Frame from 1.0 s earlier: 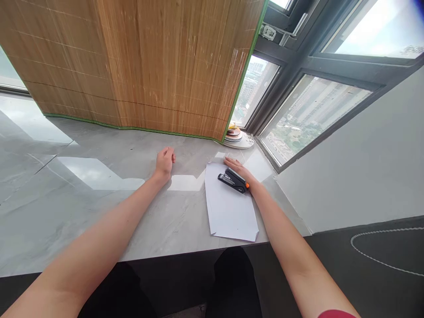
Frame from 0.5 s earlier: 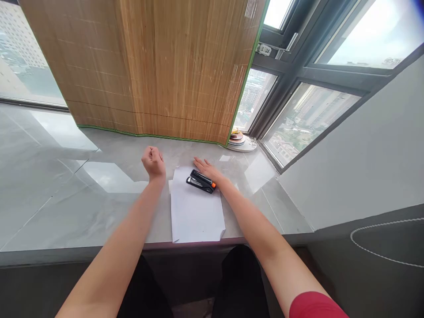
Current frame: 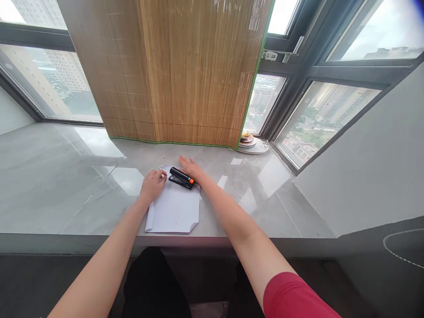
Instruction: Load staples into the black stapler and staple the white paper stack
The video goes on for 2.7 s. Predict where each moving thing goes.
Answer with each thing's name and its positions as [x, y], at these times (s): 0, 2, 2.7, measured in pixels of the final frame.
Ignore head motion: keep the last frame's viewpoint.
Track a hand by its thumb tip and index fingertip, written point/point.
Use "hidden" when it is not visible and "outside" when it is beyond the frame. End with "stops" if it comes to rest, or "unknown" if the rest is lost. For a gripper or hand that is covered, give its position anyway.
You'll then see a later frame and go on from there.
black stapler: [182, 178] [179, 178] [170, 175]
left hand: [163, 177]/[166, 177] [141, 166]/[152, 167] [147, 166]/[162, 166]
right hand: [181, 168]/[177, 163] [183, 181]/[183, 175] [178, 182]/[168, 181]

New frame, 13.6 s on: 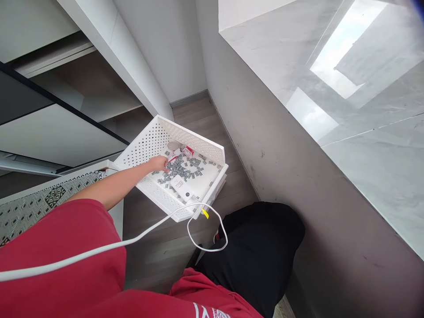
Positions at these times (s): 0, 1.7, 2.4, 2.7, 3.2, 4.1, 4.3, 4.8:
strip of staples: hidden [171, 157] hidden hidden hidden outside outside hidden
left hand: [169, 174]/[164, 167] [162, 139]/[170, 140] unknown

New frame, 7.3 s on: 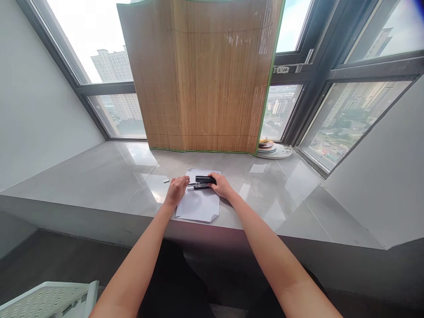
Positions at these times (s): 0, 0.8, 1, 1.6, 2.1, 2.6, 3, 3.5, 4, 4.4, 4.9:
black stapler: [204, 182] [205, 183] [205, 183] [205, 183] [205, 182] [207, 179] [207, 179] [199, 191] [200, 186] stops
left hand: [187, 181]/[190, 183] [191, 186]/[193, 187] [190, 185]/[193, 186] [190, 186]/[190, 185] [192, 186]/[190, 180] [190, 185]/[188, 181] [190, 183]/[190, 182] [193, 194]/[194, 184] [174, 184]/[176, 182] [182, 175]/[185, 170] [170, 180]/[166, 177]
right hand: [209, 184]/[206, 180] [209, 185]/[206, 181] [209, 185]/[206, 180] [209, 185]/[206, 180] [209, 185]/[206, 180] [211, 182]/[209, 176] [211, 181]/[209, 175] [203, 191]/[199, 185] stops

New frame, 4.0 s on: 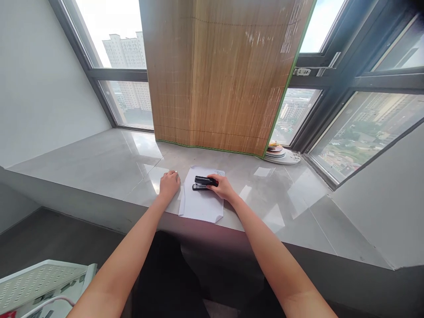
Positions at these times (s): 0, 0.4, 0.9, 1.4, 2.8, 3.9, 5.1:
black stapler: [205, 183] [205, 184] [204, 183] [235, 187] [234, 187] [231, 181] [237, 183]
white paper stack: [203, 197] [203, 197] [203, 196] [234, 200] [238, 201] stops
left hand: [178, 178]/[180, 176] [186, 169]/[189, 164] [174, 173]/[170, 170] [174, 174]/[171, 171] [220, 194]/[219, 181] [212, 167]/[219, 171] [238, 189]/[232, 186]
right hand: [207, 186]/[205, 180] [207, 187]/[205, 181] [206, 189]/[203, 180] [236, 192]/[234, 183] [252, 185]/[253, 192] [240, 185]/[232, 182] [235, 189]/[231, 182]

